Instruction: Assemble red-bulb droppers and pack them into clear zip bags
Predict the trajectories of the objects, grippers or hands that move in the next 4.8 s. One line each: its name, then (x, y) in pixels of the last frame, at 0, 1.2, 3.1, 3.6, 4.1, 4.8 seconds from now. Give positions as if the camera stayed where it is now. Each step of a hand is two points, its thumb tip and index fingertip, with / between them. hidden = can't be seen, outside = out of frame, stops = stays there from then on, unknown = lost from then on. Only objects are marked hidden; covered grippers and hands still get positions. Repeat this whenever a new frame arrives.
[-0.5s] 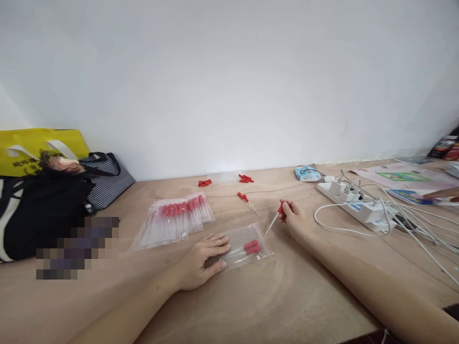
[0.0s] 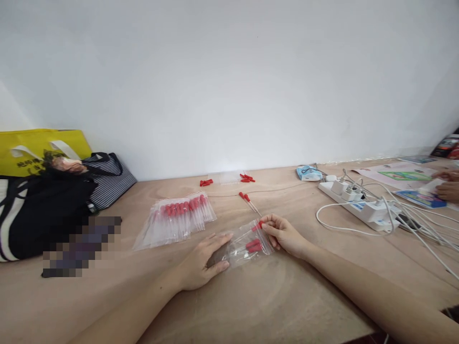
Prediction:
red-bulb dropper: (251, 231) (243, 243) stops
red-bulb dropper: (251, 204) (261, 197) (242, 239) stops
red-bulb dropper: (247, 201) (247, 201) (251, 198) (275, 212) (255, 226) (241, 236)
right hand: (261, 225)/(261, 225) (257, 195)/(259, 188) (248, 193)/(249, 186) (276, 207)/(282, 204) (259, 221)/(262, 222) (253, 228)/(253, 234)

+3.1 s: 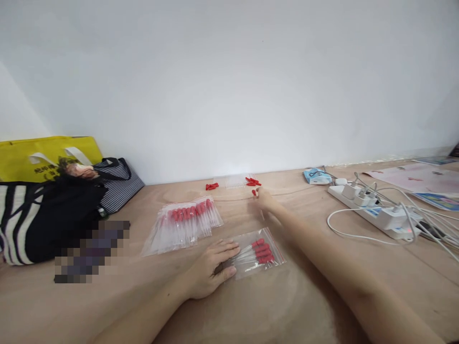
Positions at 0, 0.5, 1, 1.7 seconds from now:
red-bulb dropper: (258, 203) (285, 217) (264, 232) (249, 242)
right hand: (255, 197)/(256, 190) (285, 212)/(291, 208) (268, 227)/(271, 228) (262, 233)/(262, 240)

